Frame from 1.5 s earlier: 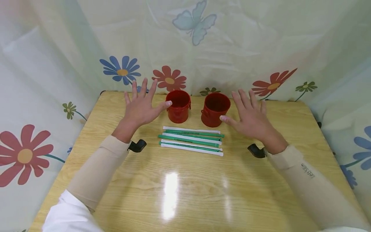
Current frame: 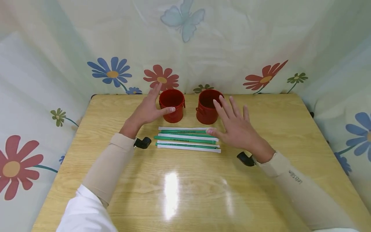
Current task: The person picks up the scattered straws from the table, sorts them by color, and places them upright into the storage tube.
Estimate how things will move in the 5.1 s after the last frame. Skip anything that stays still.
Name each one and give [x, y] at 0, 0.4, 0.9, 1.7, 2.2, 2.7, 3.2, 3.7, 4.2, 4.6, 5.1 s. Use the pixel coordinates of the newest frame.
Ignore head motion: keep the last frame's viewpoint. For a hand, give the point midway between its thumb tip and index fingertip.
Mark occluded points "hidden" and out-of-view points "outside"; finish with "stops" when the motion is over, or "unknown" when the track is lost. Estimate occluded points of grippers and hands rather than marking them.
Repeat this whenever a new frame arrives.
white paper-wrapped straw: [187, 129] [187, 129] [187, 129] [187, 129] [187, 129] [187, 129] [188, 130] [191, 129] [193, 114] [196, 95] [193, 79]

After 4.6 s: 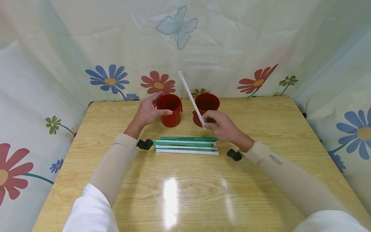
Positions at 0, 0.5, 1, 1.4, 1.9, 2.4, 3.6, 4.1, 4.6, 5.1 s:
white paper-wrapped straw: [192, 99] [189, 83] [179, 67] [174, 64] [170, 65] [174, 90] stops
right hand: [210, 125] [201, 118] [189, 104] [183, 97] [179, 97] [183, 98] [218, 132] [218, 143] [214, 144] [217, 146]

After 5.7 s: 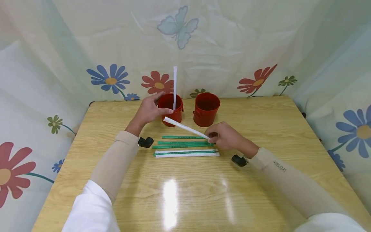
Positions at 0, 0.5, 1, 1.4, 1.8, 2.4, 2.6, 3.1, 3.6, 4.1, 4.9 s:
white paper-wrapped straw: [187, 128] [187, 96] [181, 75] [181, 67] [181, 62] [182, 60] [181, 63] [177, 77] [180, 90] stops
right hand: [216, 140] [202, 128] [192, 112] [188, 105] [185, 97] [185, 91] [184, 92] [185, 95] [197, 113] [208, 147] [212, 152]

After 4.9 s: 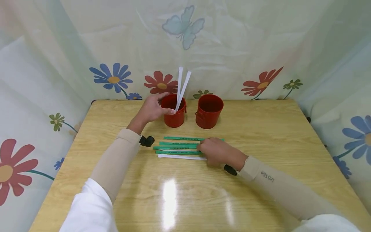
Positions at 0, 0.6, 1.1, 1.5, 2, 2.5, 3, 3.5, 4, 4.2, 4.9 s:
white paper-wrapped straw: [188, 151] [187, 153] [186, 155] [187, 153] [191, 115] [194, 70] [186, 68] [186, 76] [186, 82] [184, 91] [184, 91]
green paper-wrapped straw: [187, 153] [186, 155] [184, 161] stops
right hand: [214, 155] [210, 156] [206, 157] [209, 157] [210, 128] [198, 93] [190, 87] [190, 92] [191, 96] [194, 99] [205, 142]

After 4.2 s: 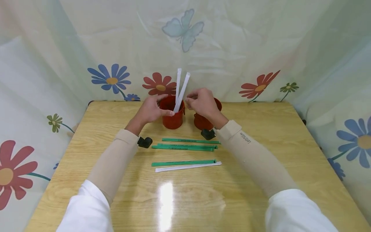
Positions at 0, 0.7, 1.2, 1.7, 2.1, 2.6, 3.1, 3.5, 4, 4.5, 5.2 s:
white paper-wrapped straw: [188, 167] [188, 167] [189, 168] [189, 177] [199, 172] [197, 135] [196, 93] [195, 68] [188, 77] [186, 84] [183, 94]
right hand: [193, 100] [204, 144] [209, 166] [209, 175] [213, 173] [210, 147] [202, 112] [195, 89] [190, 93] [187, 99] [206, 112]

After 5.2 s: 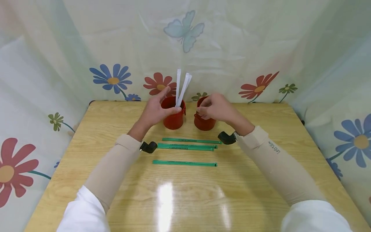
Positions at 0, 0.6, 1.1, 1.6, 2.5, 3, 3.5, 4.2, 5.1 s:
green paper-wrapped straw: [192, 140] [192, 140] [192, 140] [193, 141] [217, 136] [227, 107] [227, 78] [222, 71] [221, 92]
left hand: [184, 98] [211, 104] [216, 105] stops
right hand: [206, 111] [222, 132] [216, 142] [218, 145] [244, 143] [237, 128] [230, 105] [224, 95] [218, 114]

